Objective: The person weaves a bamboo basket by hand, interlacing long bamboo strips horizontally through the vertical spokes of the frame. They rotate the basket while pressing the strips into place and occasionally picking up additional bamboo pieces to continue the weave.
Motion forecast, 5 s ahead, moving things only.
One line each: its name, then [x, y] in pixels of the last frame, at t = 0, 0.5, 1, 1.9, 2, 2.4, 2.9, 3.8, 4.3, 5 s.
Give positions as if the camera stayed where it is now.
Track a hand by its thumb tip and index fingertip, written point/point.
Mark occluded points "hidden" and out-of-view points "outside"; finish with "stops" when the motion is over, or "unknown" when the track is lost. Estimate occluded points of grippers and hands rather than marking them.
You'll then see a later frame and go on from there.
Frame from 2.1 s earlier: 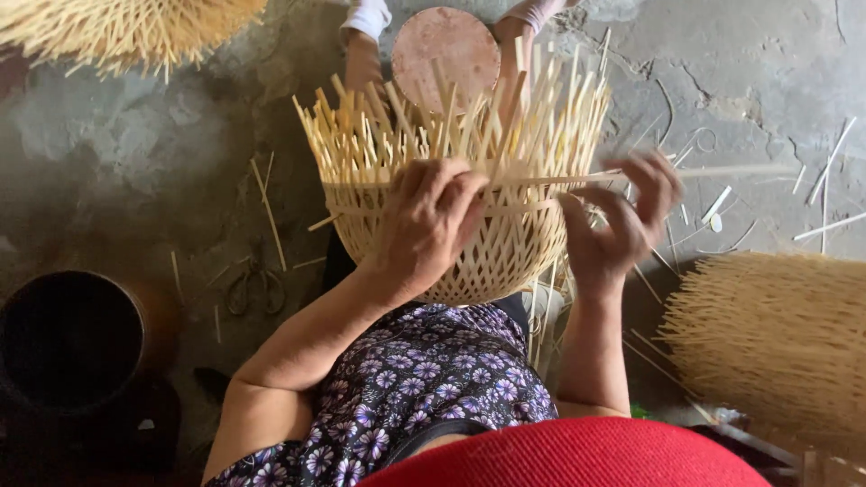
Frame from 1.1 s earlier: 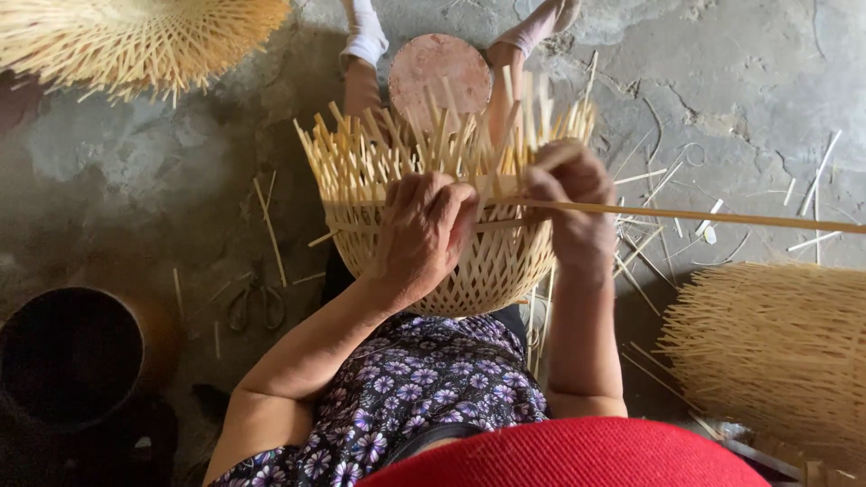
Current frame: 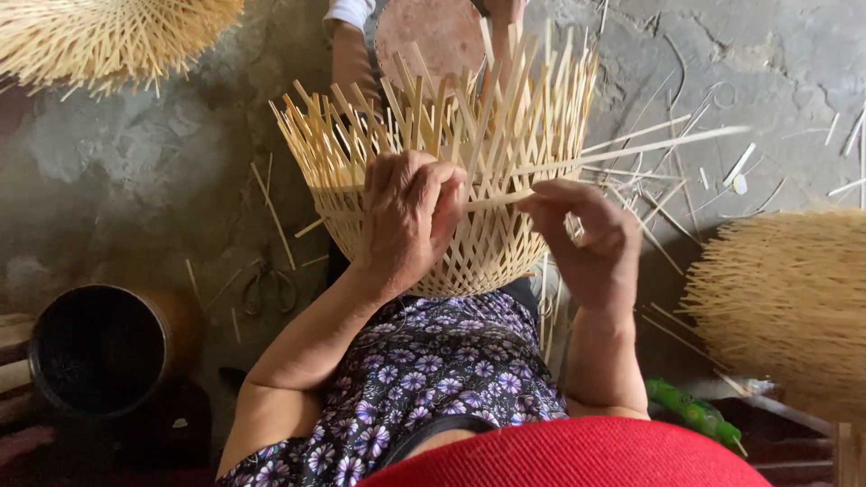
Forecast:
long bamboo weaving strip: [609, 157] [601, 156] [605, 157] [620, 161] [618, 155] [620, 164] [620, 160] [598, 163] [598, 176] [592, 174]
left hand: [457, 189]/[455, 176] [454, 185]/[454, 169] [459, 189]/[455, 176] [469, 190]/[460, 179] [470, 190]/[458, 181] [473, 189]/[450, 173] [466, 189]/[445, 170] [455, 173]/[435, 147] [434, 189]/[396, 141] [426, 182]/[413, 175]
right hand: [537, 200]/[546, 185] [503, 230]/[532, 165] [526, 180]/[528, 150] [490, 158]/[491, 134] [491, 160]/[496, 150] [479, 159]/[486, 126] [479, 159]/[490, 149] [459, 161]/[470, 148] [455, 157]/[463, 135] [448, 169]/[442, 155]

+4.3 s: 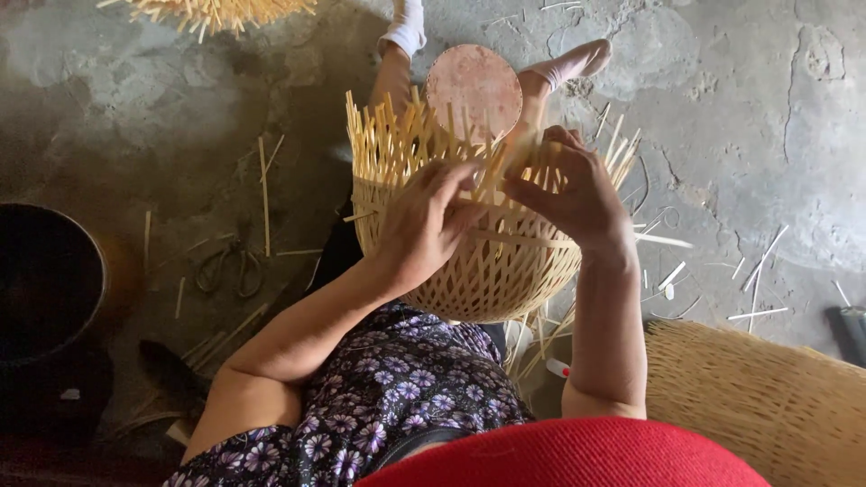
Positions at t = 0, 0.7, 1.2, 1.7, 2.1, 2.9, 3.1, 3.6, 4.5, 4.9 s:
long bamboo weaving strip: [633, 235] [632, 232] [627, 233] [626, 240] [630, 224] [626, 239] [660, 266] [630, 226] [667, 243] [659, 268]
left hand: [484, 210]/[473, 159] [483, 202]/[475, 192] [483, 198]/[474, 189] [471, 219]/[452, 188] [456, 221]/[453, 189] [346, 199]/[376, 182] [365, 207]/[382, 179] [328, 190]/[335, 185] [500, 201]/[499, 180] [523, 216]/[528, 155]
right hand: [505, 190]/[514, 175] [504, 197]/[510, 182] [493, 189]/[518, 181] [476, 193]/[491, 164] [524, 189]/[584, 123] [597, 226]/[573, 207] [625, 234]/[595, 213] [608, 228]/[585, 210] [539, 187]/[549, 189] [549, 197]/[567, 190]

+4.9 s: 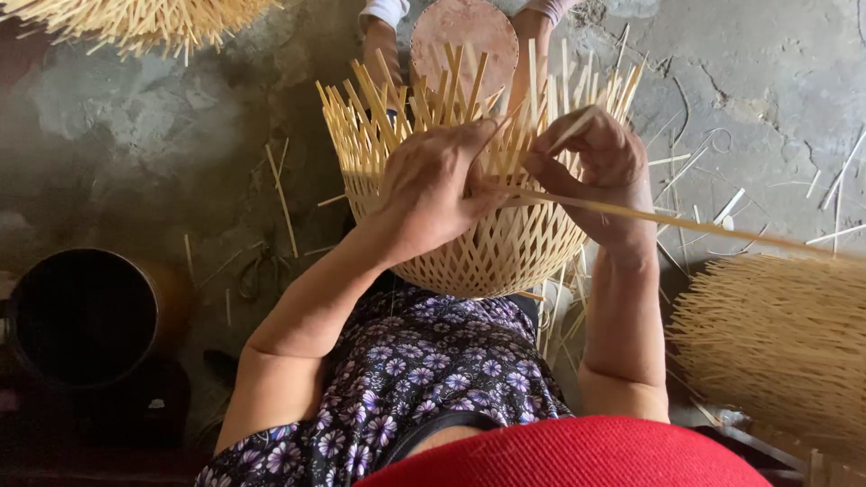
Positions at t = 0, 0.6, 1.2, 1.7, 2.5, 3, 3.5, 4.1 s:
long bamboo weaving strip: [670, 221] [663, 276] [658, 199] [658, 212] [652, 232] [650, 195] [661, 217] [652, 218]
left hand: [506, 186]/[493, 119] [499, 196]/[486, 185] [486, 176]/[474, 161] [465, 172]/[468, 171] [487, 172]/[489, 145] [505, 179]/[496, 129] [501, 183]/[487, 175] [489, 185]/[486, 175]
right hand: [529, 160]/[546, 149] [475, 165]/[486, 151] [539, 170]/[525, 167] [483, 158]/[486, 143] [518, 139]/[540, 140] [531, 155]/[543, 141] [504, 153]/[516, 163] [494, 158]/[515, 156]

